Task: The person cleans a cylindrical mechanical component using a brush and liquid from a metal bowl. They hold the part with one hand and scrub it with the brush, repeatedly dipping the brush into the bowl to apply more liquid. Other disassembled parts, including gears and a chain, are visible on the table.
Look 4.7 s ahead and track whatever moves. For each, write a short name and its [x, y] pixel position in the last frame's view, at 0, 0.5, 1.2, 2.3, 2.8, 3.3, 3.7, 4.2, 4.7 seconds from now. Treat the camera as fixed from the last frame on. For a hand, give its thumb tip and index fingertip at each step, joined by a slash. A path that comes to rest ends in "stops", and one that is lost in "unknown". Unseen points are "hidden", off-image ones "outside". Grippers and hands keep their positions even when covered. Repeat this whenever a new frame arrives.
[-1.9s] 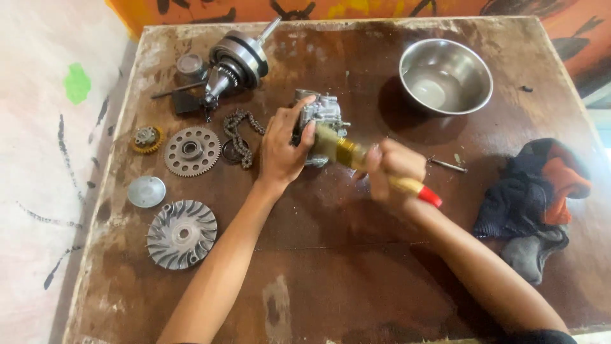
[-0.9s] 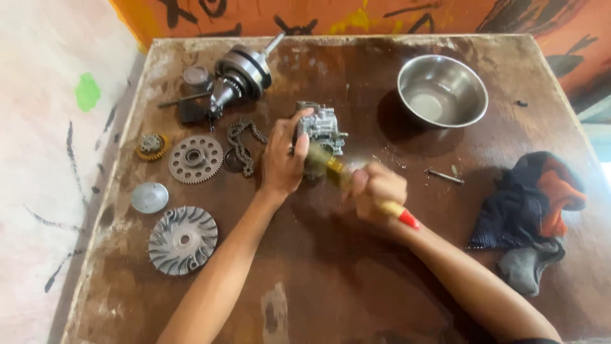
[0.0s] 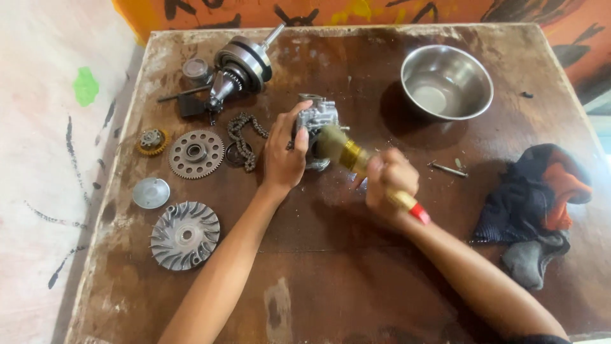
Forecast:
paintbrush with red-tipped wooden handle: [372, 172] [389, 159] [388, 162] [360, 175] [366, 174] [358, 182] [367, 177] [389, 169] [353, 118]
left hand: [303, 128]/[307, 104] [300, 129]/[304, 106] [298, 128]/[306, 108] [296, 125]/[314, 105] [296, 126]/[316, 106] [290, 126]/[310, 108] [294, 126]/[311, 107] [305, 124]/[309, 111] [308, 181]/[319, 110]
right hand: [374, 159]/[383, 179] [394, 145]/[398, 167] [389, 146]/[394, 171] [357, 163]/[363, 184] [366, 162]/[370, 182] [349, 187]/[370, 197] [365, 160]/[374, 180] [379, 146]/[392, 164] [340, 160]/[341, 92]

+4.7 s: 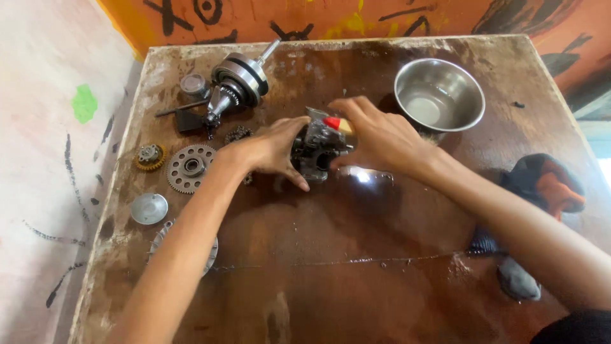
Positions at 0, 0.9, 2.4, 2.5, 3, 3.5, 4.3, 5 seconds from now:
paintbrush with red-tipped wooden handle: [346, 128] [320, 41] [266, 63] [269, 67] [296, 88] [313, 118] [333, 148] [497, 80]
silver metal carburetor: [319, 145] [298, 48] [329, 67] stops
steel crankshaft: [240, 81] [240, 81] [248, 82] [250, 85] [259, 101] [267, 112] [300, 150] [351, 136]
left hand: [304, 191]/[313, 120] [323, 84]/[290, 49] [237, 114]/[235, 109] [237, 115]/[236, 109] [247, 123]/[245, 112] [256, 147]/[250, 144] [265, 167]/[270, 157] [351, 177]/[338, 118]
right hand: [335, 170]/[333, 103] [330, 63]/[308, 46] [292, 92]/[294, 80] [294, 94]/[296, 82] [297, 103]/[299, 94] [301, 119]/[288, 97] [341, 169]/[332, 141] [509, 35]/[487, 60]

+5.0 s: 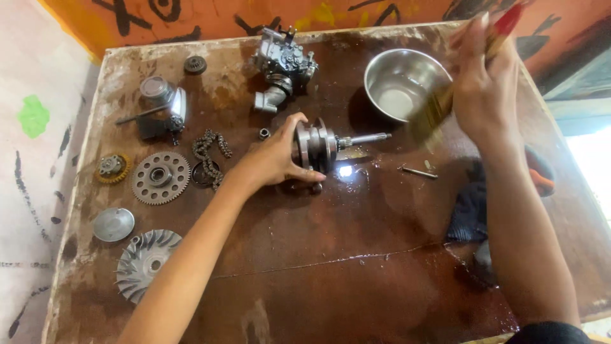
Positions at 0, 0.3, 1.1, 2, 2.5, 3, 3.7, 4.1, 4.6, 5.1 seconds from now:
paintbrush with red-tipped wooden handle: [463, 81] [440, 78] [363, 170] [374, 180] [360, 199] [355, 206] [341, 221] [347, 217] [337, 218] [337, 222]
steel crankshaft: [315, 147] [316, 151] [310, 156] [313, 157] [301, 170] stops
left hand: [323, 184]/[308, 122] [329, 179]/[298, 114] [328, 189]/[297, 121] [315, 192]/[305, 126] [304, 195]/[293, 141] [290, 169]/[286, 135] [280, 148]/[288, 132] stops
right hand: [472, 34]/[453, 60] [445, 56]/[452, 82] [366, 159]/[372, 177] [371, 164]/[382, 186] [356, 183]/[364, 195] [353, 193]/[362, 209] [342, 211]/[355, 230] [342, 211]/[357, 231] [331, 215]/[351, 230] [336, 206]/[351, 222]

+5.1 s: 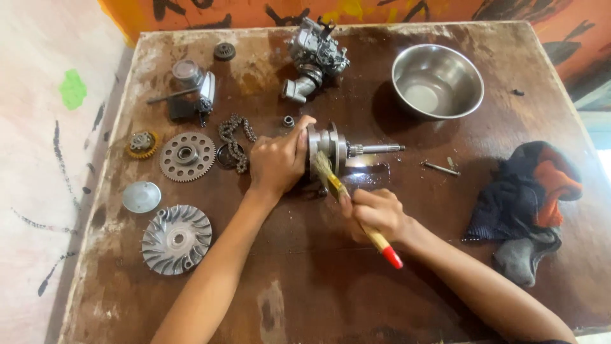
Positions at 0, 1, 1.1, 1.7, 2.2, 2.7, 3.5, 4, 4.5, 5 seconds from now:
paintbrush with red-tipped wooden handle: [354, 207] [355, 204] [371, 188] [391, 162] [412, 150] [407, 156] [408, 162] [387, 174] [377, 184] [377, 180]
right hand: [355, 191]/[368, 208] [354, 187]/[366, 203] [358, 182]/[371, 201] [383, 150]/[396, 170] [406, 134]/[413, 156] [407, 138]/[416, 159] [402, 146]/[407, 168] [401, 145]/[403, 165] [384, 159]/[386, 169] [386, 159]/[390, 175]

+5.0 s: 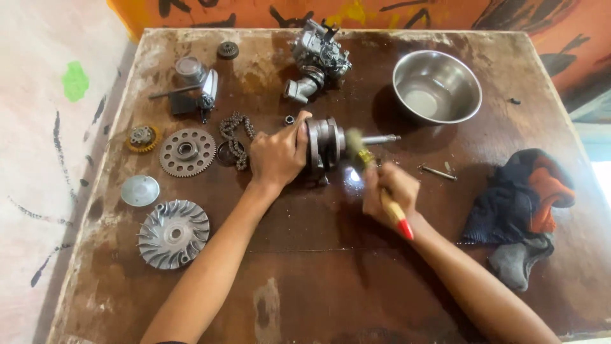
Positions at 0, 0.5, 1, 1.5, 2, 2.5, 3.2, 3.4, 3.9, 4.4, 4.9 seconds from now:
paintbrush with red-tipped wooden handle: [377, 180] [388, 169] [390, 167] [402, 163] [409, 155] [406, 159] [376, 178] [398, 163] [397, 161] [383, 171] [377, 180]
right hand: [386, 159]/[390, 175] [386, 154]/[393, 170] [390, 152]/[396, 169] [395, 148]/[397, 169] [398, 143]/[397, 161] [390, 151]/[394, 163] [380, 166]/[382, 180] [383, 158]/[386, 170] [387, 155]/[392, 168] [380, 156]/[384, 174] [377, 163]/[384, 176]

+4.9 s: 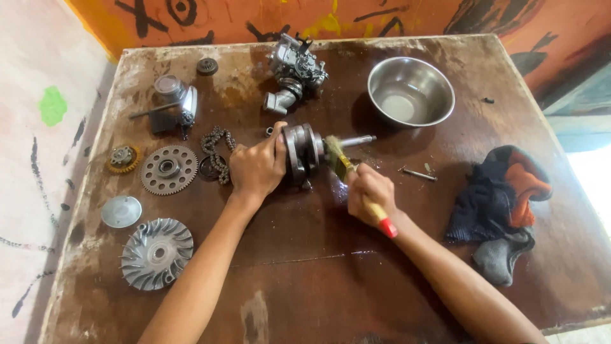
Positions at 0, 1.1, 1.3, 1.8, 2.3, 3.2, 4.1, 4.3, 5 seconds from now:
paintbrush with red-tipped wooden handle: [358, 184] [357, 194] [353, 202] [357, 192] [360, 177] [359, 199] [371, 165] [368, 171] [358, 190]
right hand: [357, 168]/[365, 181] [362, 166]/[362, 178] [354, 182]/[360, 193] [358, 172]/[362, 187] [355, 172]/[361, 182] [364, 149]/[372, 159] [363, 163]/[368, 177] [365, 162]/[372, 173] [361, 169]/[367, 178]

